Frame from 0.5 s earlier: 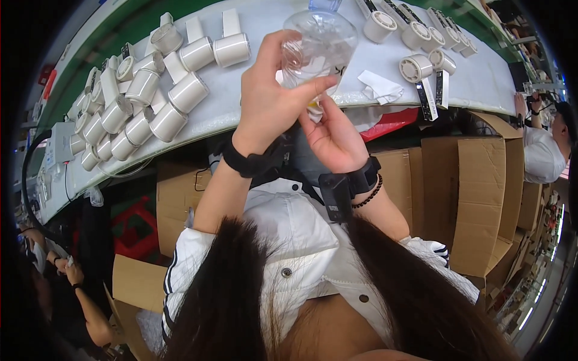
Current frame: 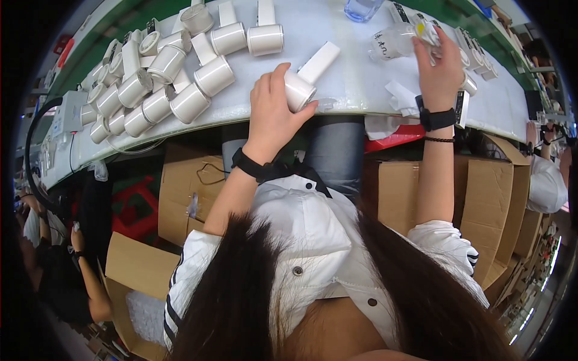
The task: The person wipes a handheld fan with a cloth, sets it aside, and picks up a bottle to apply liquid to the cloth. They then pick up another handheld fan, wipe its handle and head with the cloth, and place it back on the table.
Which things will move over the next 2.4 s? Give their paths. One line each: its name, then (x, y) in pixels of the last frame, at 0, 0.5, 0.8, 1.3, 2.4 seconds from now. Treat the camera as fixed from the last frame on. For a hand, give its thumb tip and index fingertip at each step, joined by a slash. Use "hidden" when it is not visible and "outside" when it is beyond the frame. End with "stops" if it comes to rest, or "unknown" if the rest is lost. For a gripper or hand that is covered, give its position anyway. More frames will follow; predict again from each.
clear plastic bottle with yellow cap: (394, 42) (332, 15) stops
white handheld fan: (303, 84) (303, 92) (306, 94) (307, 94) (311, 95)
small white cloth: (430, 36) (288, 10) (285, 11) (311, 75) (319, 66)
left hand: (312, 105)/(287, 62) (308, 113)/(292, 75) (312, 112)/(294, 75) (313, 113)/(296, 75) (318, 111)/(299, 73)
right hand: (430, 39)/(439, 36) (390, 35)/(396, 28) (295, 13)/(289, 1) (325, 69)/(322, 60) (326, 65)/(329, 56)

